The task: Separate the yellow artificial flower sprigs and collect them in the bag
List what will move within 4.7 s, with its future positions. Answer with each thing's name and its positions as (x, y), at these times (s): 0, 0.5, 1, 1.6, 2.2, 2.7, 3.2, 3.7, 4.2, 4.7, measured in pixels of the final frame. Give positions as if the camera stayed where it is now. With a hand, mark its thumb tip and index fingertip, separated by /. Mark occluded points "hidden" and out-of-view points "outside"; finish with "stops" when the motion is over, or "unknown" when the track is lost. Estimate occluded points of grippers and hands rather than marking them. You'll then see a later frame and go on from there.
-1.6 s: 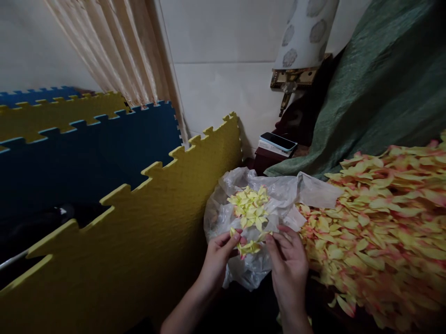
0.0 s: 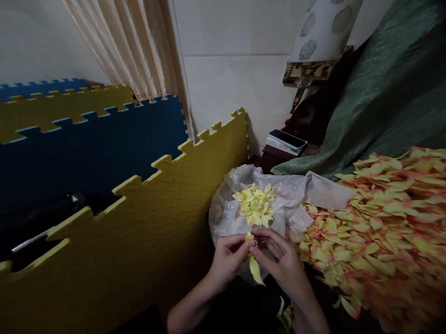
bunch of yellow artificial flower sprigs: (253, 257) (251, 244) (227, 229) (249, 246) (248, 242) (249, 245) (223, 220) (242, 237) (230, 219) (229, 220)
yellow artificial flower sprig: hidden hidden hidden hidden hidden hidden hidden hidden (257, 217) (270, 212)
left hand: (258, 242)/(260, 243) (248, 230)/(253, 231) (226, 215)/(229, 216) (251, 232)/(253, 233) (249, 231)/(252, 227) (254, 236)/(255, 233) (227, 214)/(228, 215) (250, 228)/(252, 226) (229, 213)/(231, 213) (226, 209)/(228, 209)
right hand: (253, 247)/(253, 235) (272, 231)/(272, 230) (299, 205)/(300, 204) (246, 233)/(247, 229) (251, 232)/(252, 232) (255, 235)/(250, 230) (297, 233)/(300, 233) (246, 221)/(248, 219) (272, 213)/(276, 215) (282, 200)/(287, 201)

